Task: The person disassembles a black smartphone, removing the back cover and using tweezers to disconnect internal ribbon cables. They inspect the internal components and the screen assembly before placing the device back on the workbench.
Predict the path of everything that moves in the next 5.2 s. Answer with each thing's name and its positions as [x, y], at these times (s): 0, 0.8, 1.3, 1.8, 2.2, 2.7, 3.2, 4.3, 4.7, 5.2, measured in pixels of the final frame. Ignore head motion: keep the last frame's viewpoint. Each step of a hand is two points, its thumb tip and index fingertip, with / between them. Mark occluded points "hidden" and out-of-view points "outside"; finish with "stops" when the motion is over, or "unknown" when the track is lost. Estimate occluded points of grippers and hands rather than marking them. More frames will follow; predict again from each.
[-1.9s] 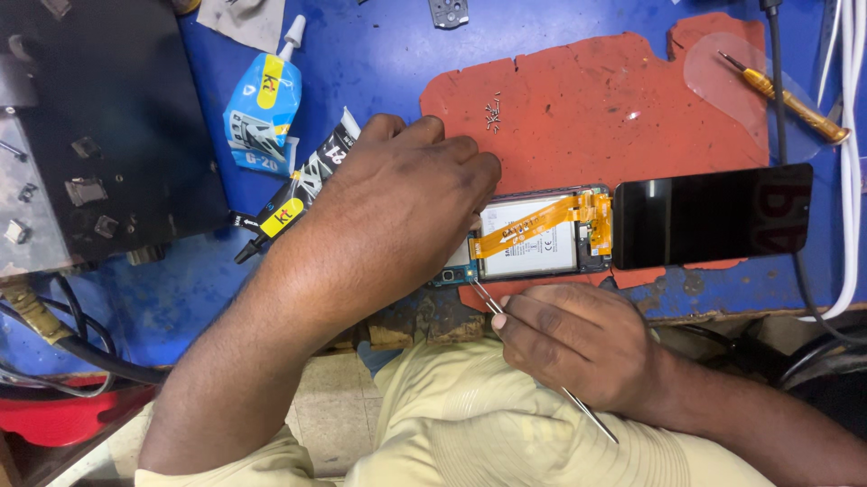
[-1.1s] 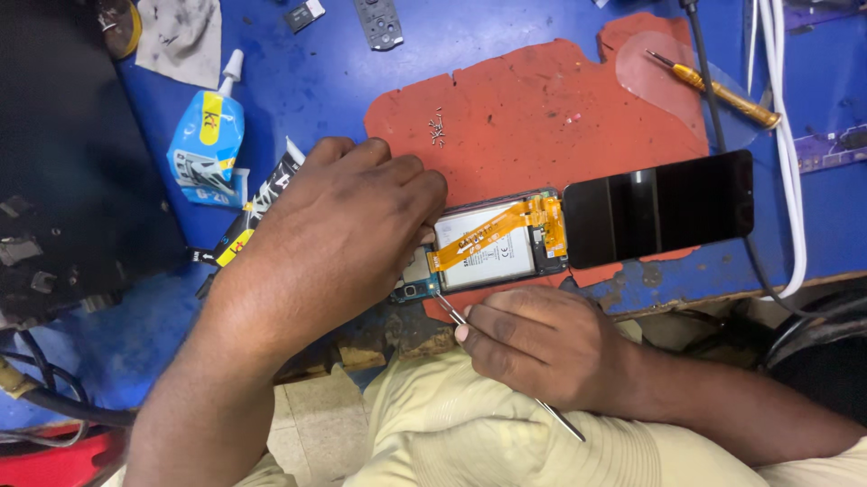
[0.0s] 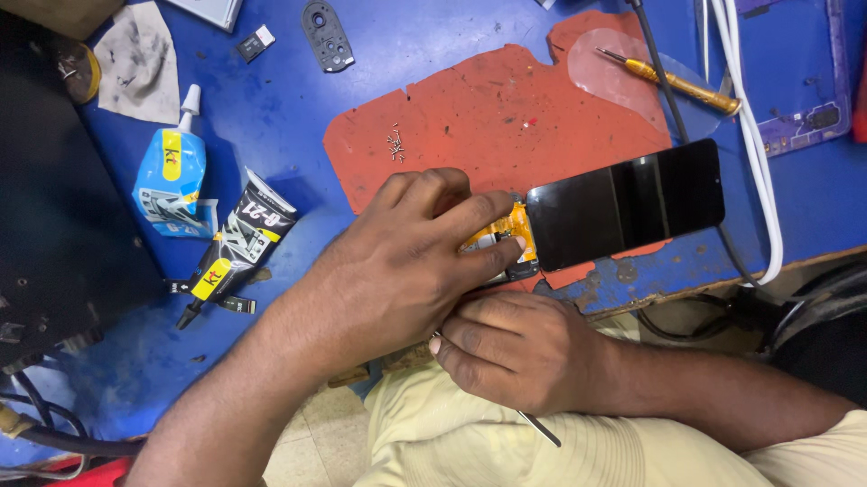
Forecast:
metal tweezers: [488, 381] [486, 383] [486, 382] [485, 382] [484, 383] [484, 382] [552, 403] outside [850, 179] [837, 116]
left hand: [472, 291]/[507, 254] [464, 293]/[504, 256] [464, 296]/[504, 257] [463, 297]/[506, 258] [462, 296]/[505, 258] [463, 297]/[506, 258] [465, 289]/[506, 255] [467, 289]/[506, 248] [466, 296]/[508, 244] [462, 306]/[510, 246]
right hand: [447, 357]/[445, 345] [444, 356]/[446, 348] [442, 358]/[447, 351] [442, 359]/[444, 351] [442, 360]/[447, 351] [450, 363]/[446, 349] [516, 418]/[523, 394] [793, 275]/[823, 231] [850, 196]/[849, 181] [861, 161]/[853, 136]

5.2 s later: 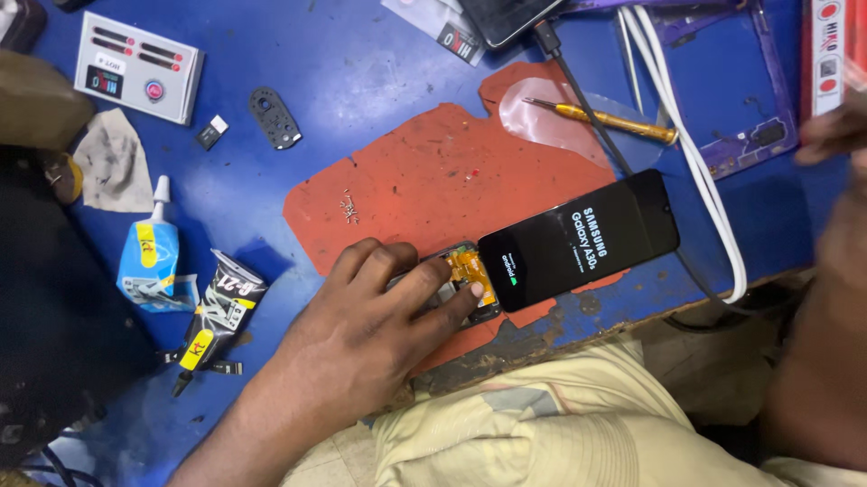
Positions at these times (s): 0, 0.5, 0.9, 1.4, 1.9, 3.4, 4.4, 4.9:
metal tweezers: [793, 123] [767, 57] [723, 67] hidden hidden [706, 98] stops
right hand: [836, 158]/[828, 131] [725, 106]/[774, 129] [708, 92]/[762, 115] [617, 83]/[645, 65] [526, 206]/[523, 182] [571, 326]/[493, 233] [576, 319]/[504, 232] [569, 330]/[494, 236]

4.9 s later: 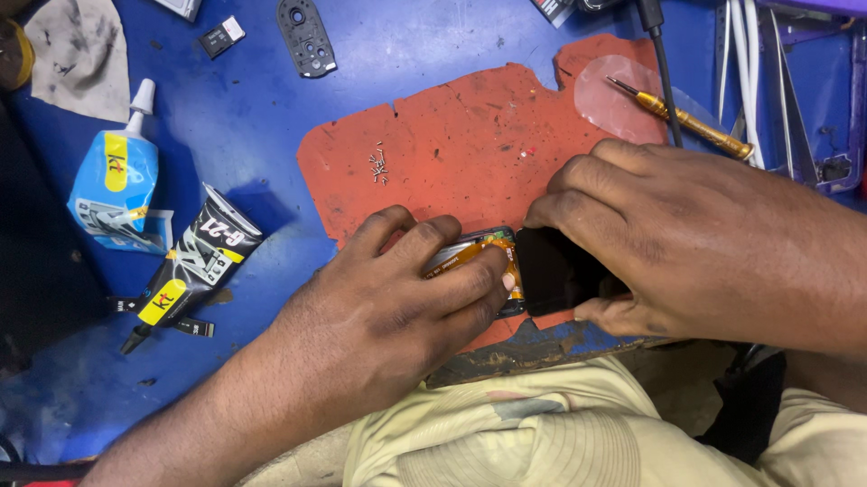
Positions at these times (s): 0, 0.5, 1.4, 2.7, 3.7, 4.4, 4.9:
left hand: [455, 341]/[494, 292] [459, 343]/[492, 298] [457, 342]/[493, 294] [451, 327]/[471, 284] [478, 286]/[477, 266] [478, 287]/[483, 264] [472, 279]/[478, 254]

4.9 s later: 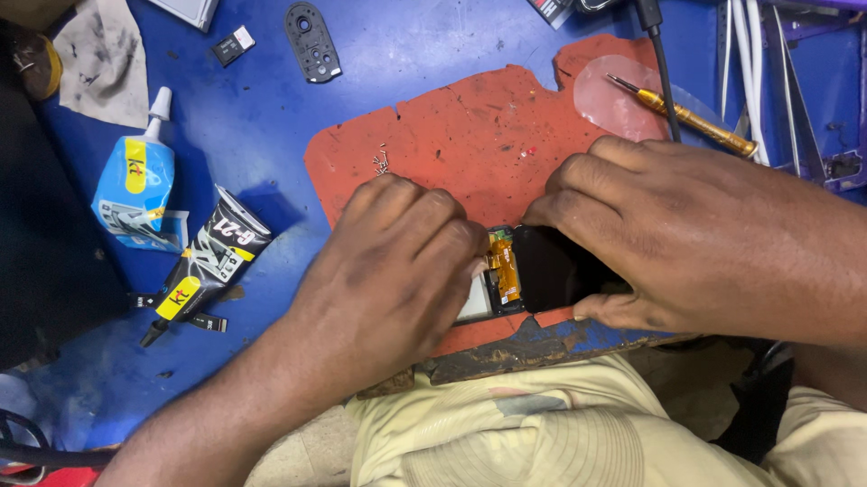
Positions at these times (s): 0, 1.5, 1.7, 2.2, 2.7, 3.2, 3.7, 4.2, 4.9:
left hand: [470, 269]/[475, 245] [464, 318]/[498, 276] [465, 319]/[499, 274] [479, 328]/[499, 294] [479, 329]/[502, 296] [480, 325]/[505, 292] [483, 326]/[502, 293] [479, 323]/[498, 291] [493, 333]/[493, 300]
right hand: [597, 323]/[537, 220] [600, 319]/[551, 220] [599, 319]/[552, 219] [605, 321]/[558, 222] [613, 271]/[579, 181] [639, 168]/[637, 149] [630, 210]/[611, 178] [629, 316]/[556, 208] [608, 291]/[573, 202]

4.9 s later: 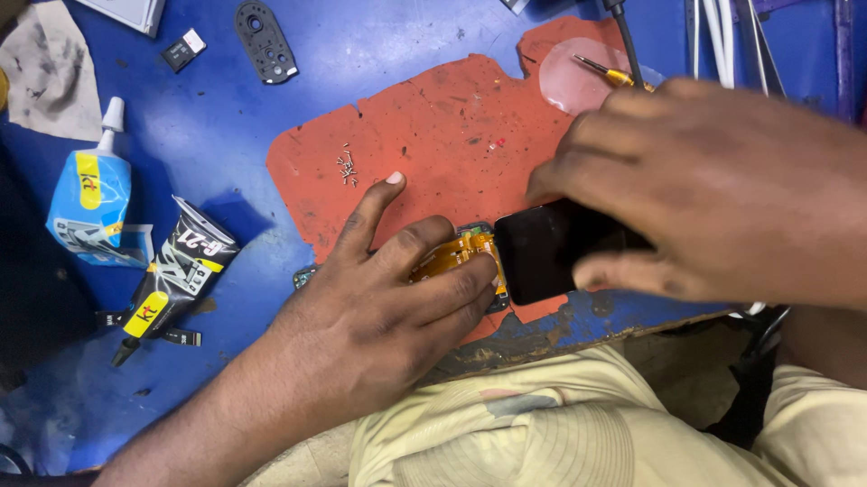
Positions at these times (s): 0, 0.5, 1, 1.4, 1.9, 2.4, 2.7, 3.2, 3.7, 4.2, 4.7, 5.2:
black smartphone screen assembly: [596, 242] [607, 236] [607, 236] [607, 236] [602, 240] [601, 239] [602, 240] [599, 239] [596, 246] [592, 250] [583, 258] [560, 265]
left hand: [473, 334]/[472, 299] [467, 334]/[476, 302] [468, 338]/[473, 303] [467, 336]/[473, 301] [473, 332]/[489, 301] [480, 335]/[483, 302] [469, 337]/[472, 304] [466, 337]/[476, 306] [466, 339]/[475, 304] [453, 337]/[473, 304] [418, 319]/[438, 277] [413, 315]/[443, 267]
right hand: [588, 282]/[547, 194] [657, 52]/[665, 40] [637, 56]/[629, 54] [614, 275]/[541, 182] [611, 305]/[539, 200] [612, 302]/[538, 201] [612, 303]/[540, 198] [611, 305]/[536, 198] [610, 309]/[531, 204] [601, 313]/[528, 203] [595, 317]/[520, 205] [575, 325]/[498, 209]

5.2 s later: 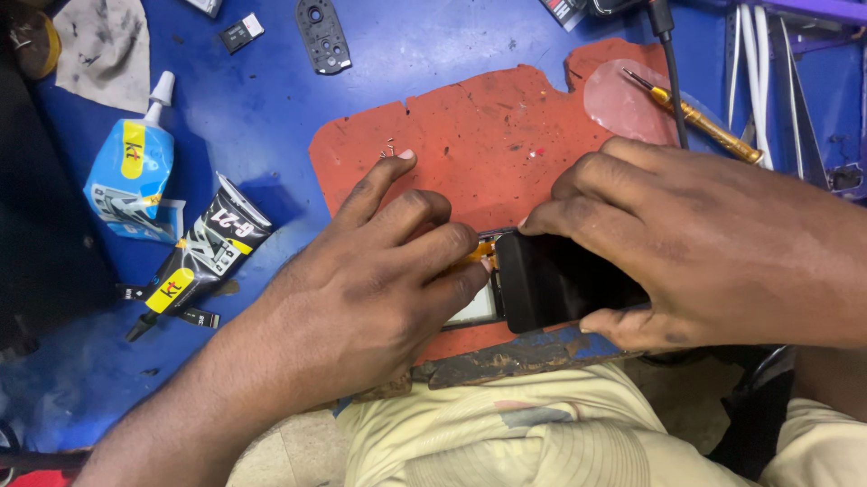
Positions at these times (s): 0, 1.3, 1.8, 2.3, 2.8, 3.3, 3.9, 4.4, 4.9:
black smartphone screen assembly: [600, 273] [580, 269] [594, 271] [638, 256] [638, 261] [634, 265] [624, 271] [617, 275] [614, 273]
left hand: [443, 310]/[478, 265] [424, 337]/[439, 289] [425, 330]/[440, 293] [426, 325]/[441, 291] [435, 320]/[445, 293] [432, 318]/[447, 288] [471, 328]/[497, 297] [474, 334]/[499, 302] [466, 330]/[491, 293]
right hand: [598, 337]/[534, 216] [581, 338]/[516, 222] [589, 333]/[529, 222] [637, 315]/[569, 203] [629, 326]/[564, 208] [622, 325]/[563, 211] [620, 331]/[558, 214] [606, 333]/[550, 218] [602, 339]/[549, 221]

